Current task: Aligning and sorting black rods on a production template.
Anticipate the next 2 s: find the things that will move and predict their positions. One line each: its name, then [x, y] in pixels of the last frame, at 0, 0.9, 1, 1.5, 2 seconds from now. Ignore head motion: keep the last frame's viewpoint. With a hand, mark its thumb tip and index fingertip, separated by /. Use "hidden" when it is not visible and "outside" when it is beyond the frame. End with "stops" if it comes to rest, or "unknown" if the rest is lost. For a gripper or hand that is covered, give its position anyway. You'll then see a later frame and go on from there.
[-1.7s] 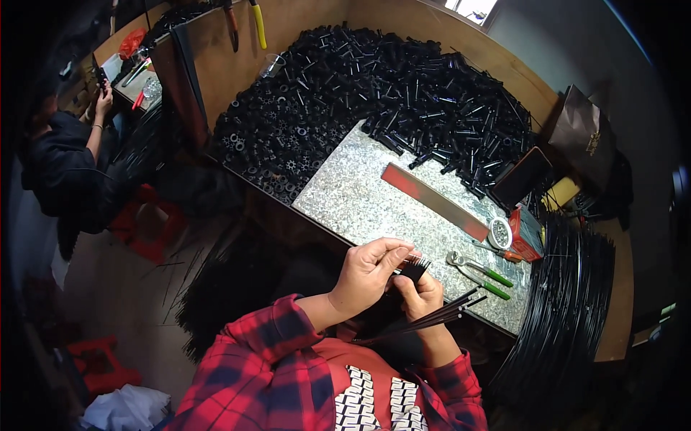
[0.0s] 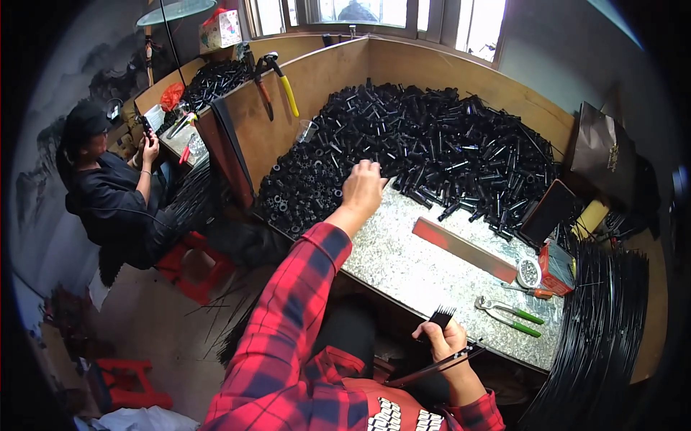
bundle of thin black rods: [430, 370] [418, 358] stops
left hand: [393, 183]/[389, 166] [370, 170]/[370, 166] [372, 172]/[370, 168] [377, 177]/[370, 175] [388, 174]/[391, 160]
right hand: [430, 322]/[424, 330] [419, 320]/[413, 325] stops

